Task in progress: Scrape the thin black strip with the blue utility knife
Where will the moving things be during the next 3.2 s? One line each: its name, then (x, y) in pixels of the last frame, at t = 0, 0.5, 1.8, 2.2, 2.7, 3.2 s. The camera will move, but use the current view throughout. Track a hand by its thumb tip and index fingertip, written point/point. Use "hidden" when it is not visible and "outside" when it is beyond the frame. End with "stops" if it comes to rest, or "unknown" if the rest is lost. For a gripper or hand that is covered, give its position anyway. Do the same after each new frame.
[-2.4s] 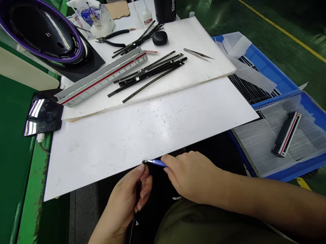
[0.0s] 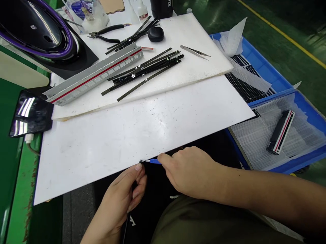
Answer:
blue utility knife: (154, 161) (154, 162) (153, 162) (162, 162) (160, 164) (150, 163)
left hand: (143, 162)/(140, 183) (143, 162)/(141, 182) (143, 162)/(140, 183) (138, 169)/(141, 181) (140, 164)/(137, 184) (142, 162)/(141, 183)
right hand: (169, 166)/(167, 165) (166, 165)/(166, 165) (170, 168)/(167, 167) (171, 169)/(171, 170) (168, 176)/(159, 165) (167, 171)/(147, 158)

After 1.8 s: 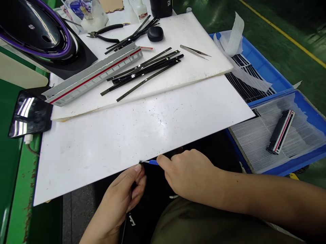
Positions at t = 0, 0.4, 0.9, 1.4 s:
blue utility knife: (152, 163) (161, 162) (160, 165) (149, 163)
left hand: (142, 163)/(139, 184) (138, 170)/(141, 182) (139, 165)/(136, 185) (141, 163)/(140, 183)
right hand: (170, 168)/(167, 168) (170, 169)/(171, 171) (167, 176)/(159, 165) (166, 172)/(146, 159)

